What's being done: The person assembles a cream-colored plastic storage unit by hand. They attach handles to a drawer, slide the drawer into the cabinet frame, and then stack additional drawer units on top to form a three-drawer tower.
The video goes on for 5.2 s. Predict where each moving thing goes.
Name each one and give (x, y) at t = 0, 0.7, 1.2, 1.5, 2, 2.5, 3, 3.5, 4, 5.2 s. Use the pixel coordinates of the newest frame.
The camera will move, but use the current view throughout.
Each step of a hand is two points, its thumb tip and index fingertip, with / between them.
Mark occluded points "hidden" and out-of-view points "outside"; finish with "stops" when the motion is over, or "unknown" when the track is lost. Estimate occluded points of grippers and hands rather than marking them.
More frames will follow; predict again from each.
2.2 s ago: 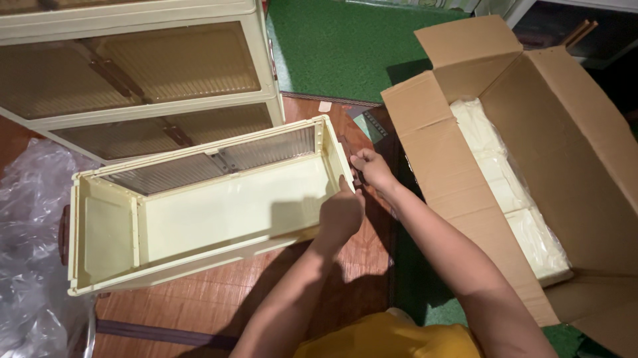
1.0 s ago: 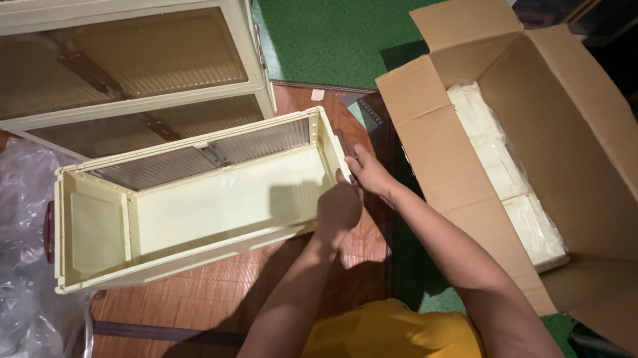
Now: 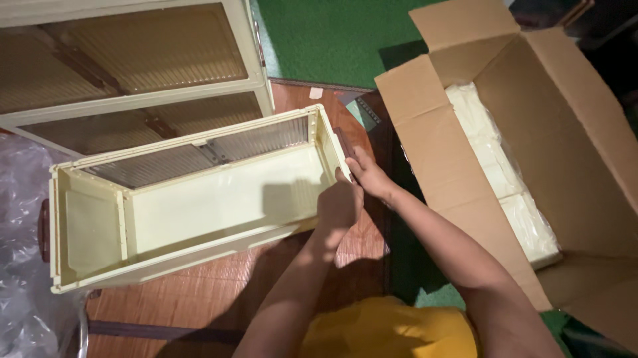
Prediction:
cream open-top plastic storage bin: (197, 199) (200, 199) (194, 205) (198, 205) (206, 241) (177, 272) (164, 315) (116, 349) outside (228, 188)
brown plastic side handle: (345, 150) (346, 151) (338, 153) (339, 158) (342, 237) (298, 307) (246, 333) outside outside hidden
left hand: (358, 184)/(336, 169) (363, 184)/(334, 166) (354, 209)/(338, 209) (317, 220)/(315, 218) (261, 289)/(261, 289) (148, 354)/(164, 332) outside outside outside (150, 164)/(154, 158)
right hand: (347, 158)/(346, 156) (350, 147)/(343, 156) (340, 149)/(341, 150) (332, 147)/(339, 132) (267, 181)/(260, 157) (247, 217)/(241, 207) (214, 220)/(233, 207) (217, 181)/(231, 137) (233, 180)/(242, 173) (352, 133)/(358, 128)

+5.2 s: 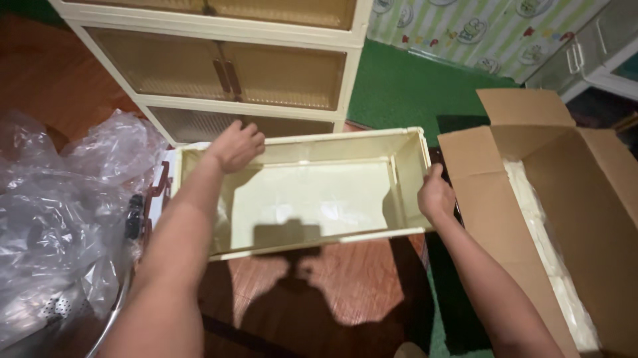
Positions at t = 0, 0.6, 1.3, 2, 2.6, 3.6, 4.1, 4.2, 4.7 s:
cream open-top plastic storage bin: (304, 194) (304, 193) (314, 202) (290, 201) (281, 205) (300, 192) (310, 193) stops
brown plastic side handle: hidden hidden (186, 194) (163, 200) (162, 200) (187, 189) (200, 189) stops
left hand: (250, 153)/(254, 150) (248, 173)/(256, 153) (197, 248)/(209, 236) (171, 246)/(180, 237) (177, 254)/(177, 238) (196, 257)/(176, 223) (206, 255)/(196, 229) stops
right hand: (428, 178)/(434, 175) (423, 186)/(433, 180) (363, 200)/(367, 179) (219, 255)/(213, 238) (201, 253)/(198, 242) (217, 238)/(223, 245) (215, 247)/(225, 251) (218, 247)/(226, 251) (208, 251)/(222, 252)

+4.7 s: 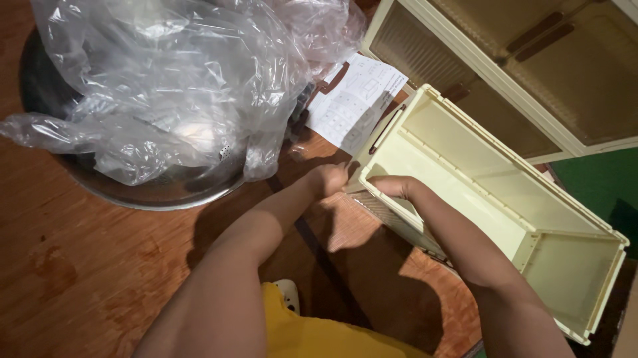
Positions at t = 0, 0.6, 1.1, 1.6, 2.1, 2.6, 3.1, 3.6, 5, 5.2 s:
cream open-top plastic storage bin: (488, 209) (489, 226) (494, 217) (481, 214) (485, 201) (505, 217) (497, 206) (510, 100) stops
stacked cream cabinet with amber doors: (523, 68) (523, 68) (523, 68) (523, 68) (523, 68) (523, 68) (523, 68) (523, 68) outside outside
left hand: (348, 189)/(352, 160) (370, 154)/(361, 150) (387, 135)/(382, 124) (391, 140)/(382, 125) (404, 140)/(394, 113) (555, 323)/(563, 295) (584, 323)/(576, 312) (520, 142)/(532, 110) outside outside
right hand: (357, 187)/(358, 191) (447, 185)/(437, 174) (597, 306)/(601, 298) (591, 285)/(592, 284) (579, 299)/(563, 295) (546, 323)/(551, 312) (545, 285)/(536, 280) outside outside outside

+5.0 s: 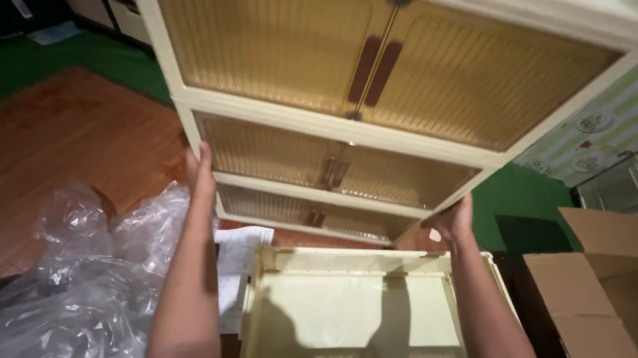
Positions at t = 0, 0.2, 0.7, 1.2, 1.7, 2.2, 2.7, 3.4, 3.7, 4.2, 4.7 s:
stacked cream cabinet with amber doors: (354, 119) (353, 120) (366, 145) (373, 133) (386, 161) (373, 165) (368, 171) (363, 174) (362, 169) (367, 164) (365, 169)
left hand: (203, 143)/(202, 138) (202, 124)/(189, 119) (188, 85)/(183, 82) (212, 95)/(196, 102) (229, 100)/(212, 94) (218, 117)/(215, 115) (216, 152)/(203, 143) (213, 221)/(233, 222) (232, 219)/(238, 220) (241, 204)/(238, 202) (250, 239)/(229, 218)
right hand: (466, 183)/(442, 176) (504, 157)/(474, 146) (590, 127)/(528, 129) (572, 134)/(512, 142) (604, 151)/(544, 153) (595, 164)/(535, 166) (590, 174)/(528, 175) (486, 231)/(457, 231) (492, 236)/(460, 230) (491, 232)/(463, 226) (488, 233)/(464, 236)

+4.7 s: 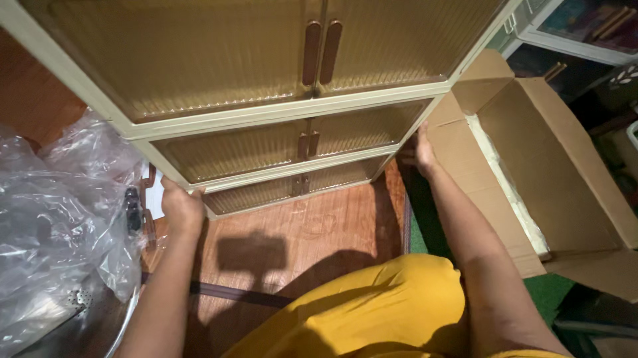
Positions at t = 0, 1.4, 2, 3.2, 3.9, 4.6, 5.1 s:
cream open-top plastic storage bin: (297, 186) (297, 186) (297, 186) (297, 186) (297, 186) (297, 186) (360, 232)
stacked cream cabinet with amber doors: (304, 85) (303, 109) (282, 126) (305, 98) (466, 113) (476, 118) (452, 174)
left hand: (202, 187)/(169, 173) (184, 217)/(169, 190) (175, 230)/(160, 212) (178, 190)/(164, 188) (465, 200)/(487, 184) (525, 205)/(569, 169) (440, 282)/(442, 241)
right hand: (427, 123)/(406, 129) (439, 129)/(411, 118) (439, 138)/(411, 123) (421, 158)/(400, 153) (441, 150)/(419, 144) (457, 116)/(422, 117) (424, 175)/(414, 164)

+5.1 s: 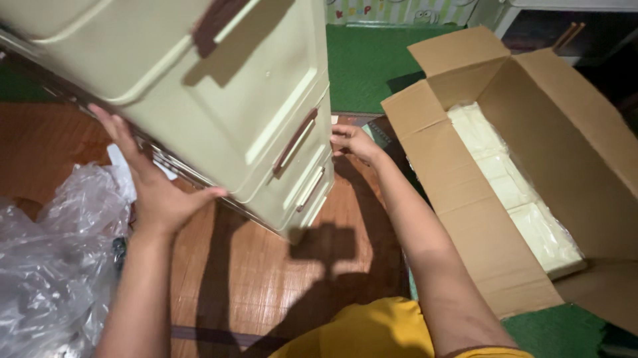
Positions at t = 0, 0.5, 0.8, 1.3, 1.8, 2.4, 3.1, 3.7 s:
cream open-top plastic storage bin: (304, 207) (297, 215) (294, 217) (295, 221) (295, 220) (296, 219) (280, 227) (241, 238)
stacked cream cabinet with amber doors: (214, 99) (208, 121) (211, 125) (209, 132) (199, 146) (201, 139) (181, 126) (173, 115)
left hand: (228, 196)/(112, 127) (252, 196)/(158, 192) (248, 201)/(160, 191) (248, 197)/(154, 194) (244, 198)/(147, 196) (247, 202)/(148, 199) (214, 219)/(180, 189) (145, 218)/(98, 207)
right hand: (332, 137)/(325, 129) (327, 152)/(321, 153) (329, 161)/(324, 156) (313, 178)/(303, 189) (308, 182)/(303, 187) (307, 183)/(302, 186) (323, 197)/(312, 171) (300, 225)/(286, 190)

